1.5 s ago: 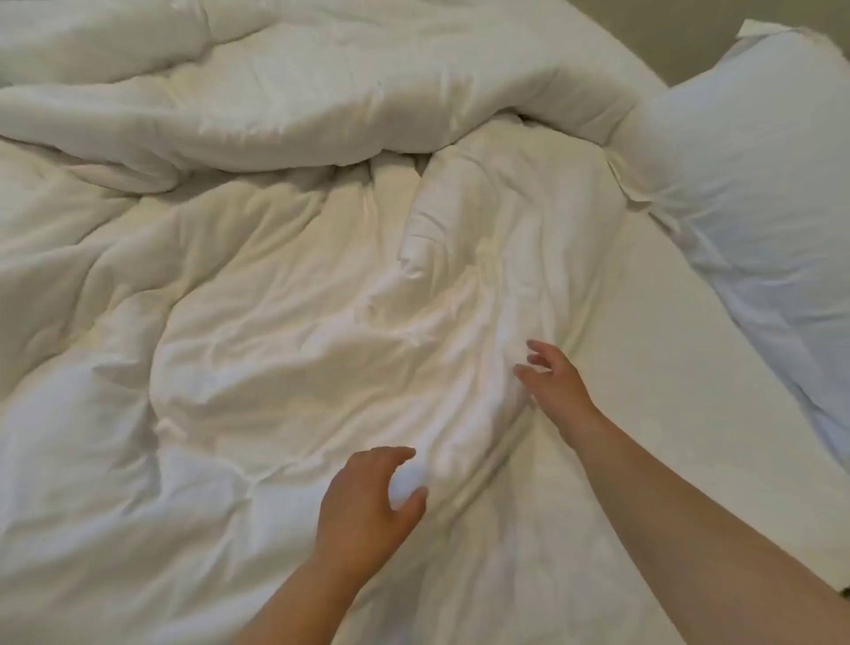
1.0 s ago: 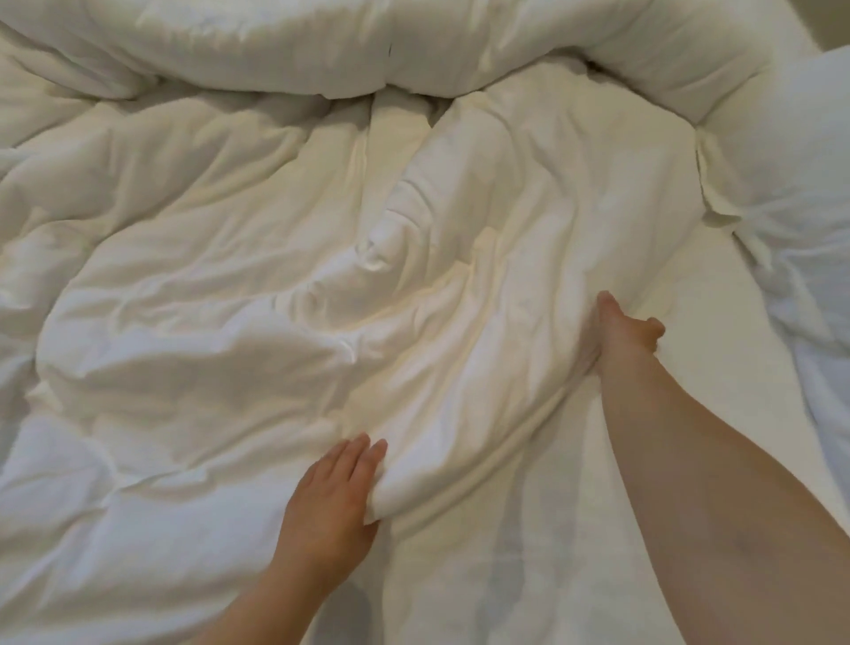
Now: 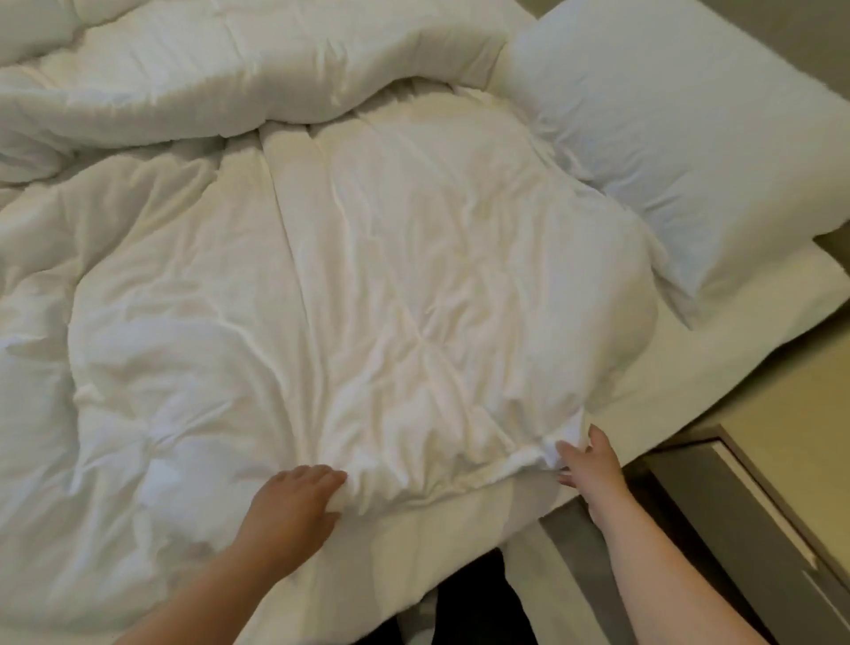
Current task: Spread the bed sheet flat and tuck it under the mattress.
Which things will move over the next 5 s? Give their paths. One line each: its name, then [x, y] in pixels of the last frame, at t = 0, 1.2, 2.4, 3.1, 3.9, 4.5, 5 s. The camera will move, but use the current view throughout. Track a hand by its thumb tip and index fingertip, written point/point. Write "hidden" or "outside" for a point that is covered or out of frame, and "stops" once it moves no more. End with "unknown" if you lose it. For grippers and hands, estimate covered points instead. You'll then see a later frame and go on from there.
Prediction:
white duvet: [305, 279] [548, 200] [290, 276] outside outside outside outside
left hand: [335, 583]/[344, 516] [739, 341]/[737, 320] [383, 583]/[356, 538] outside outside outside outside
right hand: [557, 438]/[572, 417] [820, 169]/[817, 178] [477, 527]/[444, 437] [130, 423]/[153, 399] [30, 453]/[85, 375] outside outside

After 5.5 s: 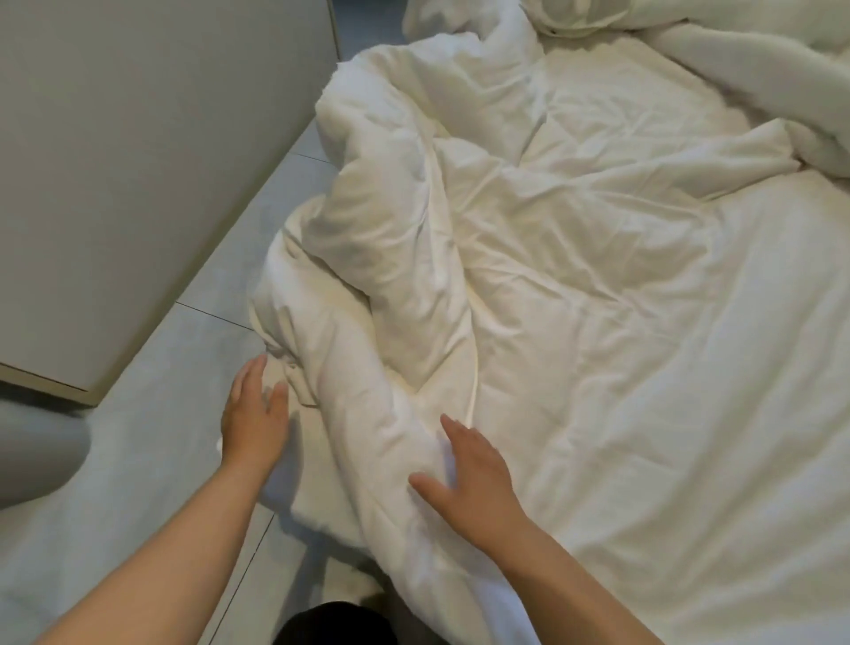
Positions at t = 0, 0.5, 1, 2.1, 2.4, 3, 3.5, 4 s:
white duvet: [598, 293] [474, 273] [396, 307] [566, 336] [566, 336] outside outside outside
left hand: [284, 379]/[265, 351] [285, 308]/[282, 305] [141, 387]/[149, 358] outside/[476, 587] outside outside outside outside
right hand: [418, 480]/[437, 395] [346, 404]/[370, 363] [244, 451]/[302, 408] outside outside outside outside outside

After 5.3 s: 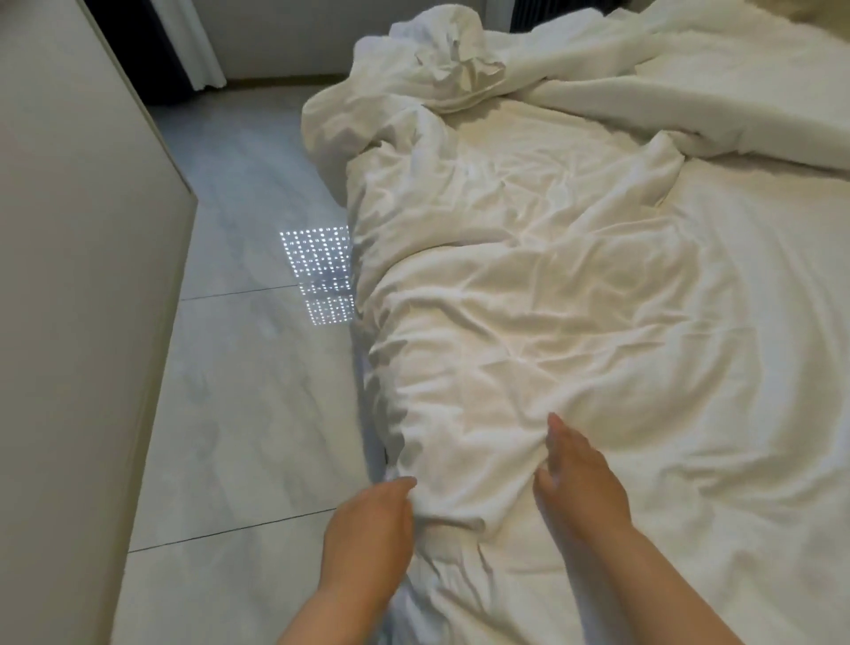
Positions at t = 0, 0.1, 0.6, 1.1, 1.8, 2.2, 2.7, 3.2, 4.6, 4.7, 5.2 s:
white duvet: [624, 293] [608, 276] [608, 276] [608, 276] [479, 66] outside [415, 10] [441, 21] outside outside outside
left hand: [405, 479]/[421, 452] [350, 425]/[368, 408] [271, 180]/[287, 186] [344, 105]/[345, 81] [360, 53]/[373, 50] [267, 30]/[297, 35] [350, 23]/[352, 38] [360, 39]/[362, 39] [379, 5]/[387, 10] [389, 3]/[398, 8] [425, 27]/[445, 27]
right hand: [543, 458]/[553, 407] [493, 435]/[496, 402] [385, 191]/[406, 171] [397, 174]/[430, 163] [409, 102]/[436, 105] [356, 3]/outside [307, 50]/[318, 56] [338, 30]/[374, 41] [387, 29]/[398, 34] [388, 30]/[394, 39] [387, 25]/[391, 10]

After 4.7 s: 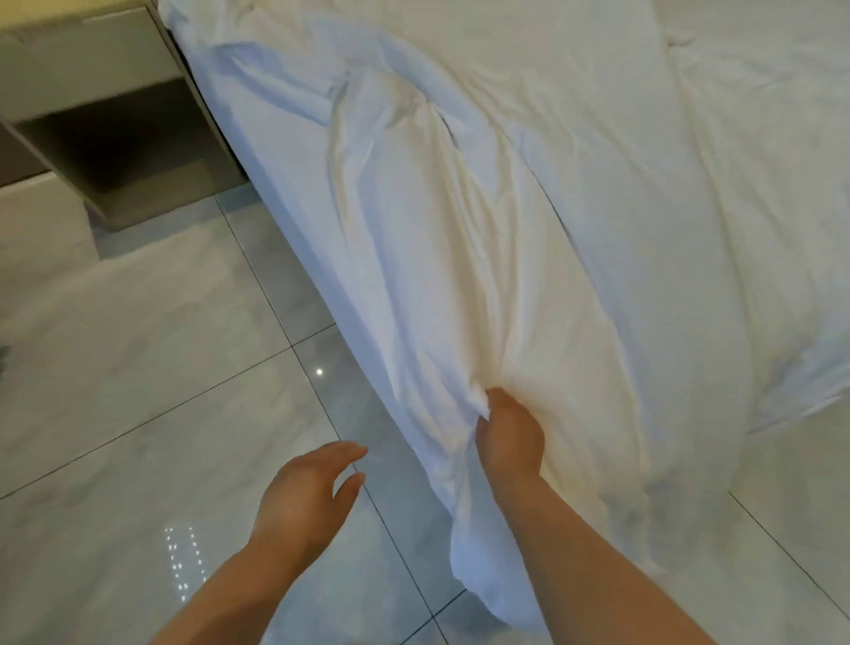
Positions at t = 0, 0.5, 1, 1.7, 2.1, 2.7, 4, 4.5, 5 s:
white duvet: [598, 226] [579, 150] [505, 119] [445, 121] [387, 26] [357, 5] outside outside outside
left hand: [361, 454]/[365, 419] [367, 346]/[415, 273] [383, 227]/[378, 219] [312, 251]/[321, 257] [269, 135]/[296, 125] [248, 88]/[267, 87] outside outside outside
right hand: [488, 404]/[489, 389] [494, 403]/[472, 391] [443, 295]/[461, 303] [347, 329]/[390, 307] [296, 139]/[341, 114] [283, 76]/[349, 121] outside outside outside

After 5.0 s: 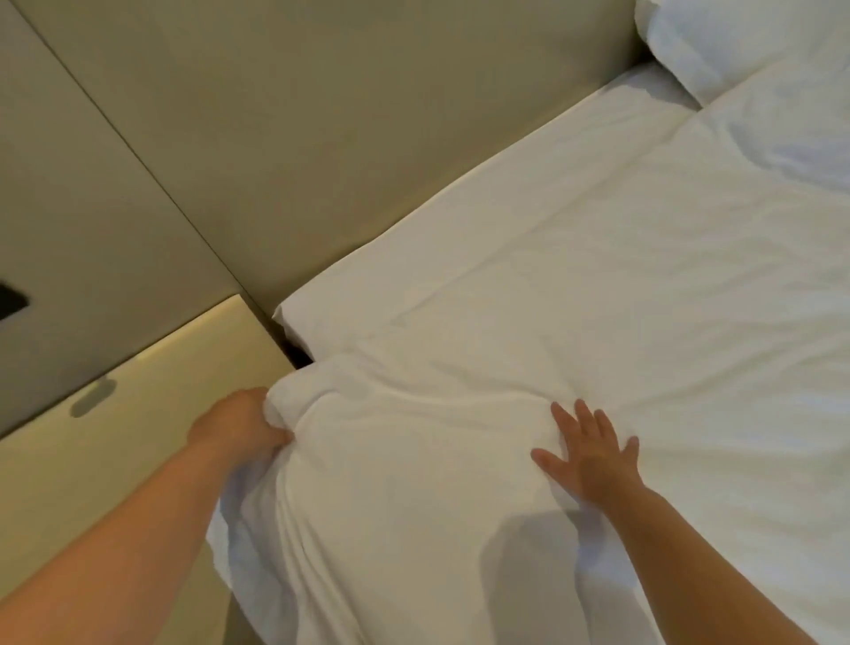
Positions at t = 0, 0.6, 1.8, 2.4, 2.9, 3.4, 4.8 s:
white duvet: [624, 386] [578, 319] [651, 392] outside outside outside outside
left hand: [304, 433]/[288, 412] [393, 308]/[376, 310] [284, 485]/[264, 485] [664, 423]/[614, 407] [797, 194]/[815, 224] [688, 156]/[706, 148] [669, 164]/[645, 179]
right hand: [530, 437]/[553, 388] [528, 400]/[551, 389] [546, 543]/[564, 473] outside outside/[822, 641] outside outside

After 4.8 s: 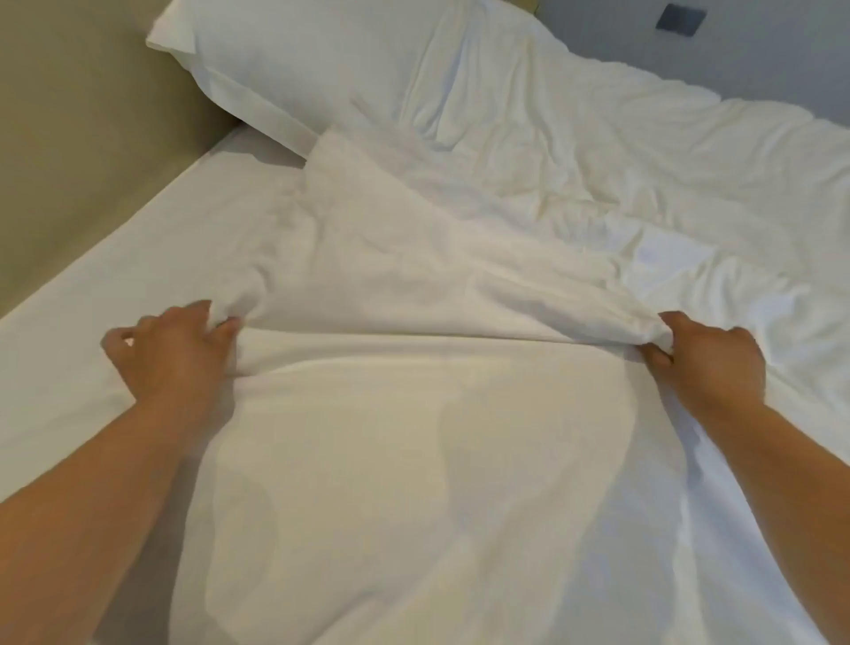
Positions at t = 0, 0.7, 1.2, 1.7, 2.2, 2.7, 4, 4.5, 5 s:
white duvet: [558, 332] [562, 454] outside outside outside outside outside outside outside
left hand: [222, 308]/[207, 332] [143, 603]/[117, 607] outside outside outside unknown
right hand: [638, 329]/[664, 321] outside outside outside outside unknown

